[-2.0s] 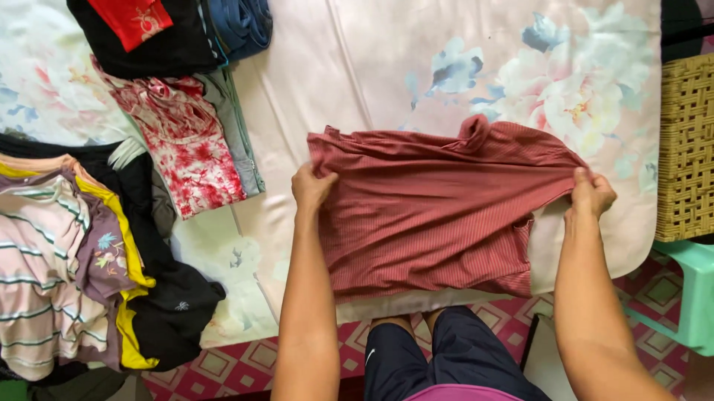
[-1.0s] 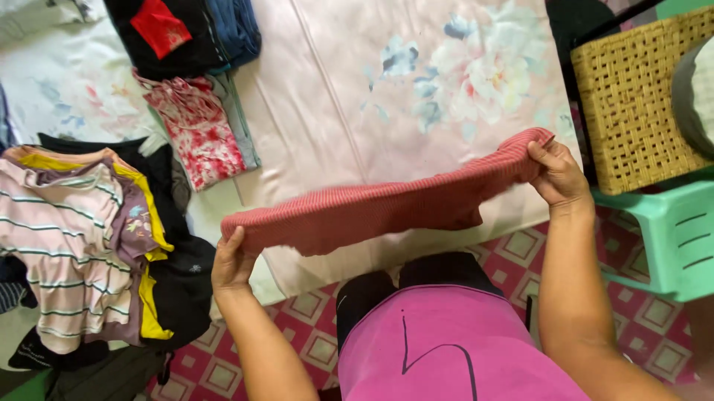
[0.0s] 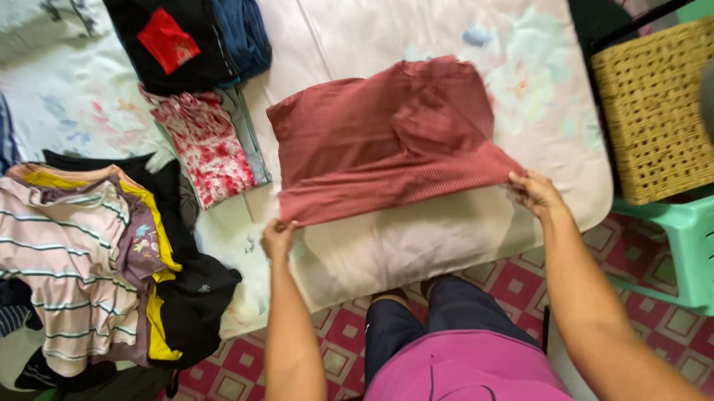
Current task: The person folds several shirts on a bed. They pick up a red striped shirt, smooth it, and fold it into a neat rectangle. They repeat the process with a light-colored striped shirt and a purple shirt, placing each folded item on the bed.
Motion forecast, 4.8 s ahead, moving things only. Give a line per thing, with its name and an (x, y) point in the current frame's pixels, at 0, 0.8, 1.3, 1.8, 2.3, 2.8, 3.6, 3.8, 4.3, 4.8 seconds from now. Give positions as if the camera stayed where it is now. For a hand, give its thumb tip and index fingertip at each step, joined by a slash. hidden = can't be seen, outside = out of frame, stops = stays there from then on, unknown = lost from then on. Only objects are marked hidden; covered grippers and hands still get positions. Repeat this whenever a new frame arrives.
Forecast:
red ribbed striped shirt: (385, 145) (397, 164) (401, 167) (397, 156) (406, 151) (403, 154) (399, 152) (404, 150) (416, 144) (409, 141)
left hand: (296, 222)/(285, 222) (315, 231)/(308, 234) (324, 217)/(311, 217) (429, 157)/(426, 158) (436, 184)/(433, 188) (388, 189)/(377, 176) (316, 179)/(314, 170) (371, 142)/(362, 131) (418, 92)/(415, 86) (422, 94)/(411, 89)
right hand: (511, 172)/(510, 170) (515, 207)/(518, 204) (529, 203)/(530, 197) (477, 145)/(475, 141) (493, 161)/(502, 158) (464, 168)/(465, 158) (474, 160)/(479, 157) (498, 120)/(502, 118) (487, 104)/(496, 103) (465, 89)/(482, 86)

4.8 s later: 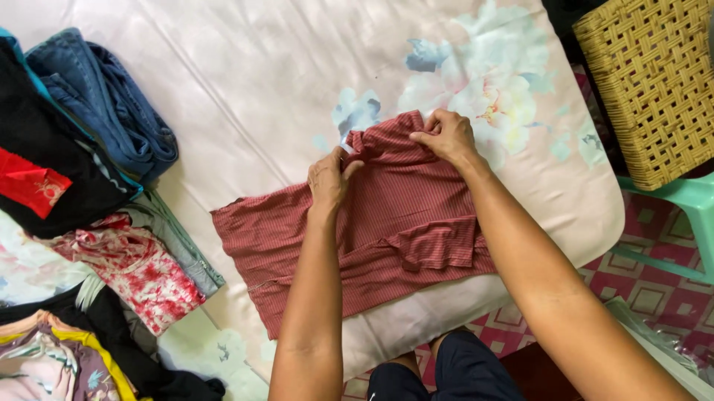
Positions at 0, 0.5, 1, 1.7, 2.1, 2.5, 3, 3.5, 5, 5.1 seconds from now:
red ribbed striped shirt: (357, 221) (364, 233) (361, 266) (369, 250) (370, 252) (374, 249) (375, 257) (368, 255) (423, 227) (433, 251)
left hand: (359, 160)/(345, 155) (242, 229)/(239, 226) (250, 311)/(246, 310) (368, 260)/(358, 255) (405, 236)/(391, 230) (363, 232)/(358, 220) (297, 243)/(295, 242) (267, 283)/(266, 282) (385, 245)/(375, 239) (388, 262)/(381, 252)
right hand: (412, 138)/(433, 127) (437, 144)/(437, 123) (471, 230)/(472, 231) (454, 229)/(469, 224) (476, 207)/(482, 208) (487, 165)/(492, 174) (394, 275)/(390, 246) (339, 256)/(329, 232) (445, 217)/(444, 199) (426, 240)/(415, 217)

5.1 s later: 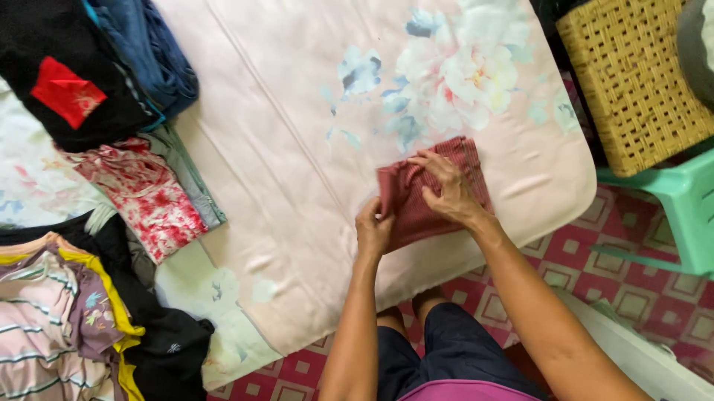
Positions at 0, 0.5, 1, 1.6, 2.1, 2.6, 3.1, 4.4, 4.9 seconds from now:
red ribbed striped shirt: (430, 195) (298, 261) (281, 247) (308, 231) (265, 286) (69, 272) (141, 206) (99, 235) (99, 235)
pale pink shirt with green and white stripes: (39, 334) (39, 334) (39, 334) (39, 334) (39, 334) (39, 334) (39, 334) (54, 333) (33, 353)
left hand: (388, 212)/(382, 202) (266, 262)/(251, 264) (295, 295)/(291, 292) (323, 253)/(316, 256) (252, 300)/(253, 271) (91, 297)/(49, 268) (180, 242)/(166, 237) (109, 318)/(100, 320) (63, 345)/(62, 345)
right hand: (424, 179)/(416, 155) (365, 185)/(340, 182) (359, 255)/(351, 253) (339, 239)/(345, 231) (313, 262)/(310, 253) (158, 248)/(140, 215) (194, 212)/(199, 187) (86, 339)/(70, 337) (78, 338)/(66, 339)

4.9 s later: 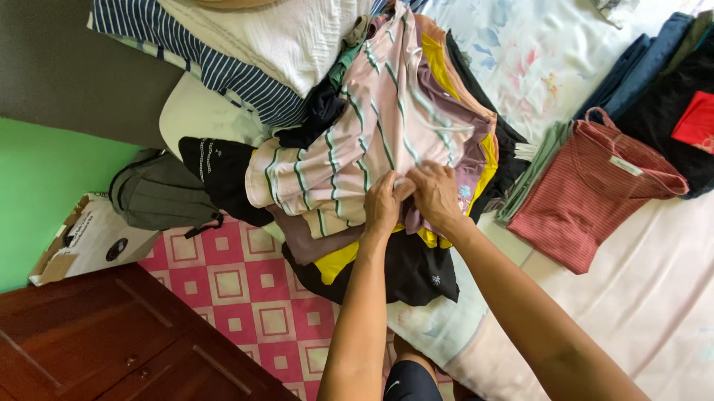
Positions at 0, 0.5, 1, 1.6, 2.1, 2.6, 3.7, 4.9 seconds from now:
pale pink shirt with green and white stripes: (366, 139) (411, 222) outside outside outside outside outside outside
left hand: (409, 181)/(401, 175) (417, 267)/(412, 262) (539, 367)/(551, 358) outside outside outside outside (645, 382)/(646, 370)
right hand: (414, 188)/(408, 176) (488, 296)/(490, 284) outside outside outside outside outside outside

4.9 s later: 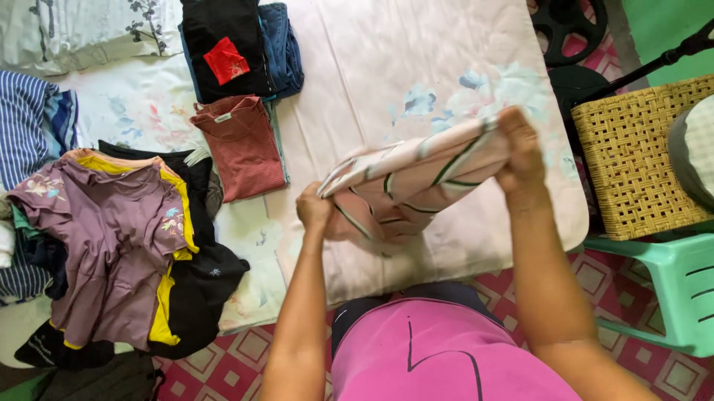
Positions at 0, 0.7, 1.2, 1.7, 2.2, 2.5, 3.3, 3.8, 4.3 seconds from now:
pale pink shirt with green and white stripes: (407, 184) (392, 177) (391, 182) (397, 197) (386, 190) (370, 194) (355, 201) (375, 168) (379, 191)
left hand: (329, 189)/(329, 183) (358, 171)/(362, 171) (355, 169)/(352, 166) (376, 174)/(394, 170) (383, 198)/(396, 155) (343, 167)/(341, 157) (396, 193)/(389, 184) (352, 161)/(360, 151) (308, 189)/(296, 168)
right hand: (491, 122)/(491, 124) (421, 147)/(425, 129) (413, 168)/(400, 161) (416, 156)/(423, 136) (412, 211)/(397, 208) (416, 213)/(437, 206) (392, 163)/(387, 142) (416, 196)/(392, 170) (453, 170)/(457, 168)

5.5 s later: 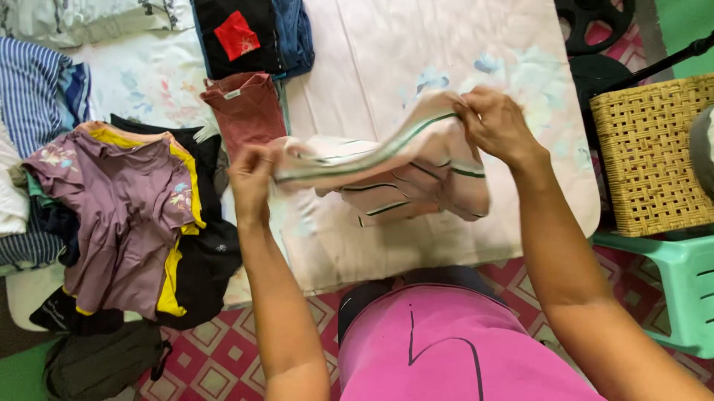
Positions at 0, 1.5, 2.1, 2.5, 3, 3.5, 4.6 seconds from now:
pale pink shirt with green and white stripes: (385, 167) (384, 159) (386, 174) (394, 172) (406, 174) (406, 177) (408, 121)
left hand: (272, 152)/(269, 158) (386, 237)/(381, 232) (342, 252)/(341, 258) (351, 252)/(353, 259) (357, 258)/(357, 266) (364, 262)/(360, 263) (258, 179)/(261, 154)
right hand: (467, 97)/(462, 98) (471, 173)/(472, 163) (496, 232)/(502, 225) (452, 221)/(447, 225) (495, 232)/(504, 235) (485, 237)/(494, 239) (559, 123)/(561, 88)

